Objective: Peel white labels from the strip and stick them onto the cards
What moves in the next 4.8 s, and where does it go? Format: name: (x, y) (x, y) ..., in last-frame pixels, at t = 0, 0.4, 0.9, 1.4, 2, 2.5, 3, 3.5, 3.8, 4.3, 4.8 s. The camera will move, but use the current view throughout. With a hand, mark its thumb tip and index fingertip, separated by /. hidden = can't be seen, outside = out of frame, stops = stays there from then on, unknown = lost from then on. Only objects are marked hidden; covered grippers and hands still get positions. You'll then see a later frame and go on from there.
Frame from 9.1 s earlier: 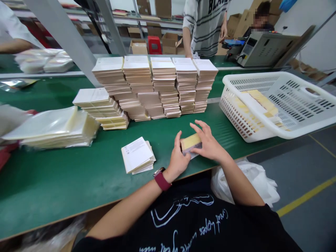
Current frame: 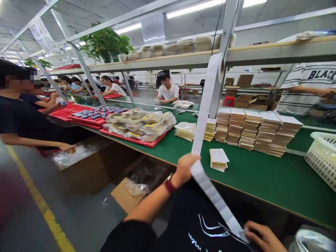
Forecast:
white label strip on a roll: (200, 137) (192, 152) (211, 136) (209, 138) (206, 137) (208, 138) (207, 136) (210, 141) (197, 142) (202, 141) (201, 142)
white label: hidden hidden hidden (229, 156) (227, 145) (227, 149) (233, 132) (235, 141) (238, 151) (226, 159) (225, 161)
left hand: (199, 163)/(203, 160) (181, 193)/(187, 189) (216, 160)/(220, 163) (211, 156)/(212, 160) (212, 160)/(216, 161) (215, 160)/(215, 164) (209, 157)/(207, 160) (223, 162)/(220, 165) (214, 166)/(215, 167) (214, 170)/(220, 170) (215, 170)/(220, 171)
right hand: (241, 229)/(242, 238) (223, 207)/(216, 197) (222, 168)/(221, 160) (228, 159)/(229, 156) (218, 162)/(228, 149) (221, 165)/(229, 151) (226, 142)/(234, 134) (222, 153)/(233, 145) (241, 152)/(241, 149) (229, 158)/(228, 157) (228, 158)/(228, 155)

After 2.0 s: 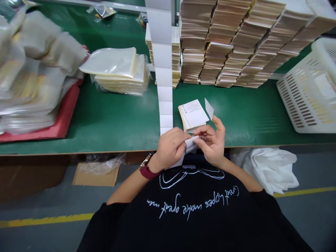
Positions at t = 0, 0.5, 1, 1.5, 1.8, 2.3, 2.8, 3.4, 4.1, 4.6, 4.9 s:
white label strip on a roll: (165, 94) (171, 94) (168, 85) (175, 97) (153, 103) (161, 98) (160, 99) (169, 92) (175, 93) (185, 95) (179, 93)
small stack of white printed cards: (193, 115) (193, 115) (193, 115) (197, 119) stops
white label: (209, 109) (208, 114) (214, 68) (215, 88) (222, 107) (204, 123) (202, 126) (204, 126) hidden hidden hidden
white printed card: hidden hidden hidden hidden (200, 118) (200, 118) (200, 118) (204, 118) (223, 117) stops
left hand: (186, 140)/(192, 140) (190, 136)/(191, 141) (179, 130)/(176, 134) (201, 131)/(196, 136) (189, 142)/(191, 143) (190, 145)/(198, 144) (190, 144)/(197, 145) (194, 141)/(199, 143) (198, 140)/(203, 140) (199, 141)/(203, 142) (195, 139)/(198, 143)
right hand: (196, 140)/(213, 118) (200, 140)/(216, 123) (203, 95)/(215, 73) (197, 114)/(212, 94) (226, 108)/(226, 104) (208, 120)/(206, 119) (206, 120)/(206, 115) (207, 120)/(210, 124) (221, 135)/(221, 123) (210, 146)/(212, 146) (233, 138)/(235, 138)

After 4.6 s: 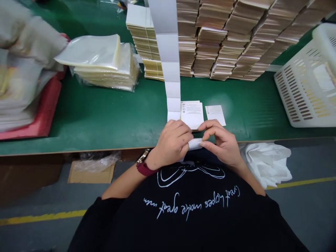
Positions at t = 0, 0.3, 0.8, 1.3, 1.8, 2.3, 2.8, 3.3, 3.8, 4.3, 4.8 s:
white label strip on a roll: (173, 87) (167, 86) (164, 85) (169, 88) (165, 87) (165, 85) (165, 86) (165, 86) (166, 87) (165, 87) (164, 84)
white label: hidden (215, 140) (207, 102) (203, 107) (222, 90) (203, 91) (210, 88) (246, 81) (199, 120) (197, 122) (201, 121)
white label: hidden hidden hidden hidden (208, 120) (197, 121) (198, 123) (213, 121) hidden hidden hidden
white printed card: (192, 115) (192, 115) (192, 115) (192, 115) (192, 115) (192, 115) (192, 115) (212, 114) (231, 101) stops
white printed card: hidden hidden hidden hidden hidden hidden hidden (193, 115) (193, 115) (193, 115) (200, 114)
left hand: (190, 138)/(193, 139) (185, 136)/(189, 140) (185, 133)/(185, 137) (187, 137)/(190, 140) (186, 140)/(191, 139) (187, 139)/(193, 138) (187, 139)/(191, 139) (187, 139)/(191, 139) (187, 139)/(191, 138) (188, 138)/(191, 137) (194, 138)/(190, 140)
right hand: (200, 143)/(203, 143) (222, 134)/(225, 135) (196, 138)/(212, 117) (198, 137)/(206, 119) (216, 113)/(226, 99) (203, 114)/(205, 98) (199, 117)/(210, 95) (217, 113)/(236, 91) (204, 114)/(205, 113) (198, 116)/(203, 110) (211, 112)/(208, 114)

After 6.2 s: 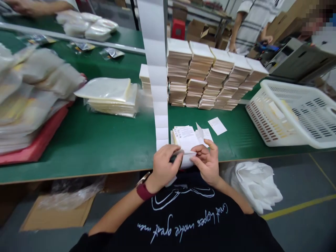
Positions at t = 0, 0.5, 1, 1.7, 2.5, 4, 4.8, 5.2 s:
white label strip on a roll: (160, 109) (156, 107) (155, 118) (154, 119) (155, 120) (155, 120) (158, 117) (157, 117)
white label: (200, 132) (197, 125) (196, 118) (195, 112) (215, 128) hidden hidden hidden
left hand: (181, 149)/(181, 153) (184, 156)/(186, 161) (184, 159)/(187, 159) (184, 156)/(186, 157) (184, 157)/(186, 157) (180, 151)/(182, 155) (181, 155)/(186, 153) (181, 154)/(185, 153)
right hand: (193, 156)/(203, 140) (195, 156)/(199, 144) (199, 133)/(202, 122) (192, 135)/(194, 121) (211, 132)/(213, 128) (196, 155)/(196, 148) (196, 131)/(196, 132) (190, 132)/(191, 130)

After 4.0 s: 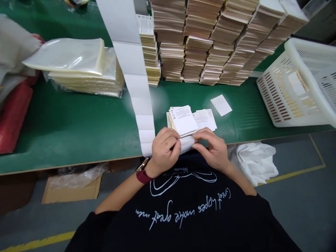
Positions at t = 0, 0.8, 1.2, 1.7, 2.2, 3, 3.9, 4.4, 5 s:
white label strip on a roll: (141, 104) (147, 99) (146, 99) (147, 98) (145, 99) (144, 103) (141, 102) (141, 101) (139, 104)
white printed card: (184, 120) (184, 120) (184, 120) (188, 117) (203, 120) (203, 120) (203, 120) hidden hidden
white printed card: hidden hidden hidden hidden (183, 119) (183, 119) (183, 119) (187, 118) (203, 121)
right hand: (195, 144)/(195, 137) (195, 115)/(195, 117) (188, 117)/(189, 115) (192, 116)/(195, 120) (198, 137)/(199, 128) (194, 147)/(191, 148) (190, 117)/(193, 111) (193, 113)/(196, 120) (193, 145)/(192, 141)

